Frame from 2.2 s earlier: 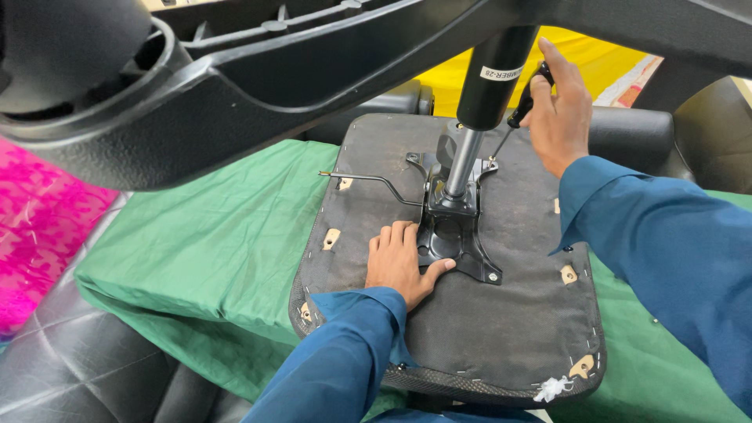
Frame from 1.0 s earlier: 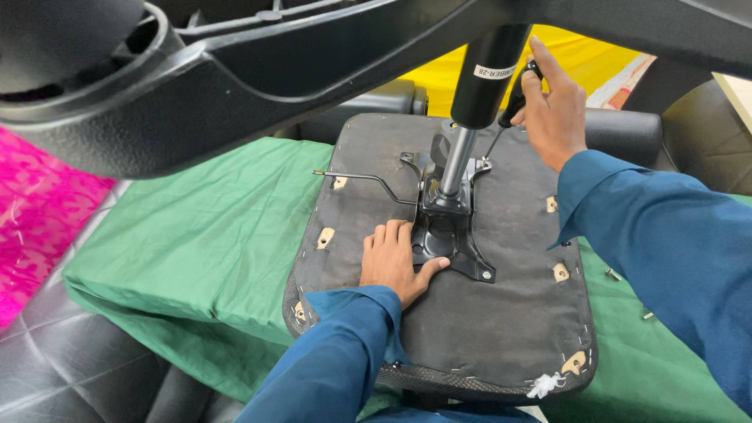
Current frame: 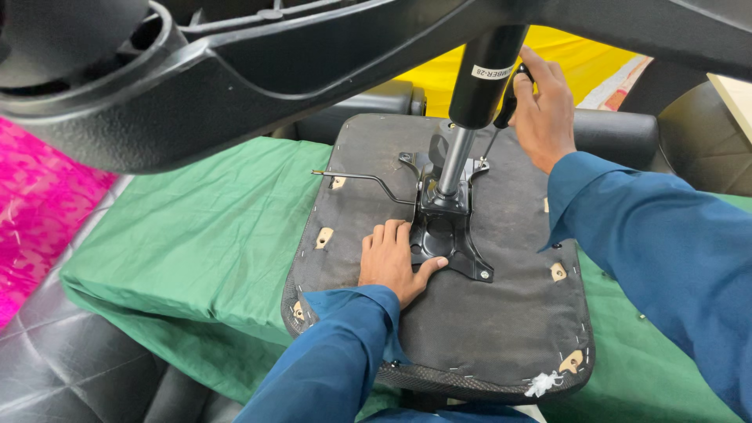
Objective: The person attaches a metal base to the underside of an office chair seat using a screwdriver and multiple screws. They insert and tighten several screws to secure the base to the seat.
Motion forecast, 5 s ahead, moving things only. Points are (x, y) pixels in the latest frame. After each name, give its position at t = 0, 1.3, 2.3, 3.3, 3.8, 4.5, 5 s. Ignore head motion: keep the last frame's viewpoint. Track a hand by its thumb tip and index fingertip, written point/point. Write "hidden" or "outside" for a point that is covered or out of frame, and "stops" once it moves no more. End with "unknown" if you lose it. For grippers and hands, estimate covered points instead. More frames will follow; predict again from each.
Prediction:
right hand: (518, 76)/(518, 46) (514, 84)/(518, 60) (514, 81)/(515, 52) (527, 93)/(529, 59) (526, 91)/(527, 55) (519, 93)/(518, 59) (519, 91)/(519, 55)

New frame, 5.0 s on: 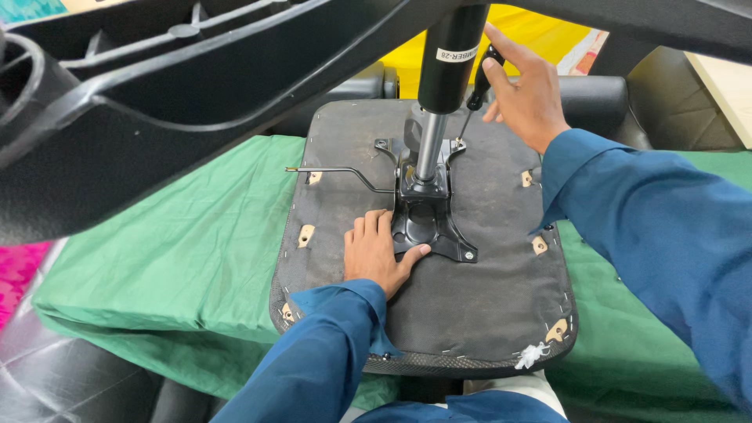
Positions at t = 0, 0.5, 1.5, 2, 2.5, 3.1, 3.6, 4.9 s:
right hand: (491, 69)/(488, 32) (491, 64)/(489, 27) (514, 64)/(513, 24) (508, 67)/(508, 30) (491, 59)/(491, 24) (502, 68)/(501, 30) (495, 69)/(495, 35) (504, 66)/(504, 25)

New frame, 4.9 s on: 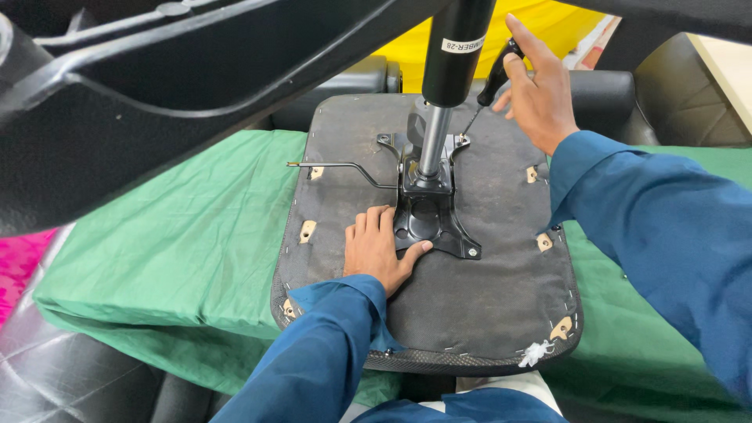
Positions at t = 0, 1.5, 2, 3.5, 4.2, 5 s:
right hand: (508, 60)/(508, 17) (506, 65)/(510, 27) (507, 62)/(510, 25) (494, 67)/(494, 34) (492, 54)/(498, 32) (496, 59)/(495, 25)

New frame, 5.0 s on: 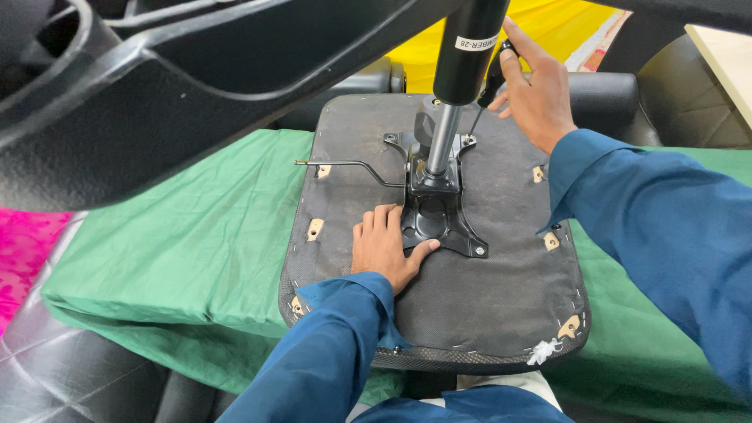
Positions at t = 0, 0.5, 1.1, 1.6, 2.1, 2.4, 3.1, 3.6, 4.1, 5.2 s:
right hand: (505, 57)/(503, 23) (508, 57)/(503, 26) (503, 60)/(501, 28) (510, 57)/(512, 20) (508, 50)/(503, 25) (497, 53)/(498, 37) (500, 48)/(499, 36) (497, 53)/(501, 31) (496, 53)/(498, 30) (489, 58)/(494, 36)

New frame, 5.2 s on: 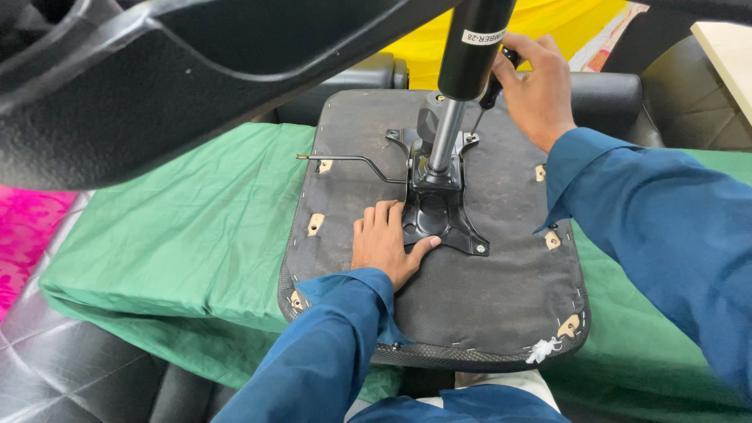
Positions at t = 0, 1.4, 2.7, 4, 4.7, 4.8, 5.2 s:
right hand: (493, 56)/(499, 34) (513, 63)/(513, 32) (514, 53)/(525, 14) (513, 55)/(516, 34) (509, 48)/(515, 46) (517, 41)/(511, 46) (498, 46)/(501, 27)

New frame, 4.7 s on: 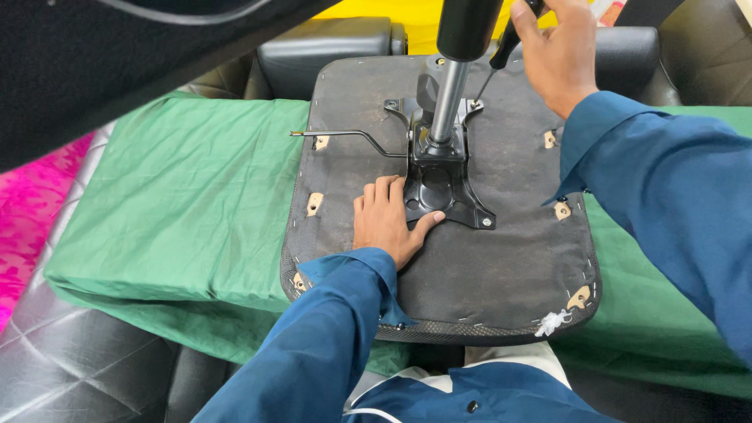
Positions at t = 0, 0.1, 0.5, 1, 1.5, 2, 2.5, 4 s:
right hand: (514, 4)/(521, 2) outside/(516, 2) (501, 2)/outside (513, 9)/outside (517, 9)/outside (532, 22)/outside (524, 25)/outside (512, 14)/outside

